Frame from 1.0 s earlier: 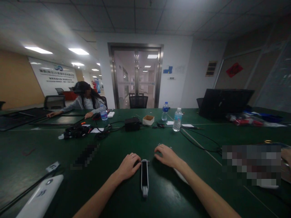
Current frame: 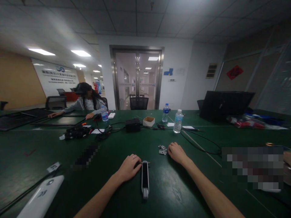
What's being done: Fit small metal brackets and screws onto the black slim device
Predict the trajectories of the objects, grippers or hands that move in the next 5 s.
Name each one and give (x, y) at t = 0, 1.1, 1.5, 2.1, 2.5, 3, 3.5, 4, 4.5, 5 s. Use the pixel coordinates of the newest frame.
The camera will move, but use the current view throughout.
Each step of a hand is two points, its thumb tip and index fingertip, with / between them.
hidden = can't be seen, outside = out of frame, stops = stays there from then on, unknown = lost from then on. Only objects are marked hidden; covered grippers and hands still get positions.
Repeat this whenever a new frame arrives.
right hand: (169, 149)/(169, 151) (153, 164)/(152, 164) (153, 165)/(151, 164) (152, 164)/(149, 164) (156, 156)/(155, 154) (162, 149)/(162, 149) (168, 147)/(169, 147) (164, 146)/(163, 148) (162, 149)/(161, 147) (166, 150)/(164, 150)

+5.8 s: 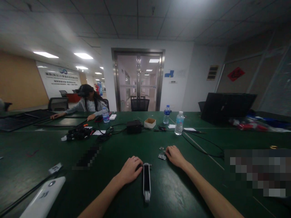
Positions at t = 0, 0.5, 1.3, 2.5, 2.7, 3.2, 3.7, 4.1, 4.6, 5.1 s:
right hand: (167, 152)/(167, 153) (166, 153)/(165, 154) (164, 154)/(163, 155) (165, 154)/(163, 155) (165, 154)/(163, 155) (165, 154)/(163, 156) (161, 155)/(160, 157) (154, 166)/(153, 167) stops

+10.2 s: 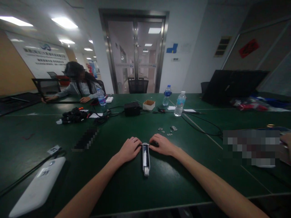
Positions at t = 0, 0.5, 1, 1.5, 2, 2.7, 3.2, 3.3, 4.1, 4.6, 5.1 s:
right hand: (151, 145)/(151, 143) (170, 134)/(168, 134) (170, 136)/(167, 134) (169, 137)/(170, 139) (162, 138)/(160, 136) (153, 143)/(150, 145) (153, 145)/(150, 146) (153, 145)/(150, 146) (153, 145)/(151, 146) (154, 145)/(154, 145) (149, 143)/(148, 142)

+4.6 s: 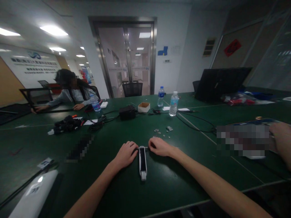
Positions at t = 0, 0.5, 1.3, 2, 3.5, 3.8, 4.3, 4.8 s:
right hand: (151, 147)/(150, 148) (145, 147)/(144, 145) (152, 139)/(151, 138) (164, 138)/(164, 138) (148, 148)/(148, 148) (148, 148)/(147, 148) (148, 148)/(147, 148) (144, 151)/(143, 151)

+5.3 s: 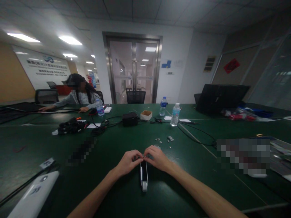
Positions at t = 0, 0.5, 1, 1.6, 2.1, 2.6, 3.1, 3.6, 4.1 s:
right hand: (143, 158)/(144, 156) (149, 155)/(150, 155) (149, 158)/(150, 159) (150, 158)/(150, 158) (150, 158)/(149, 158) (150, 158)/(150, 158) (150, 158)/(150, 158) (150, 160)/(150, 158) (150, 162)/(150, 158)

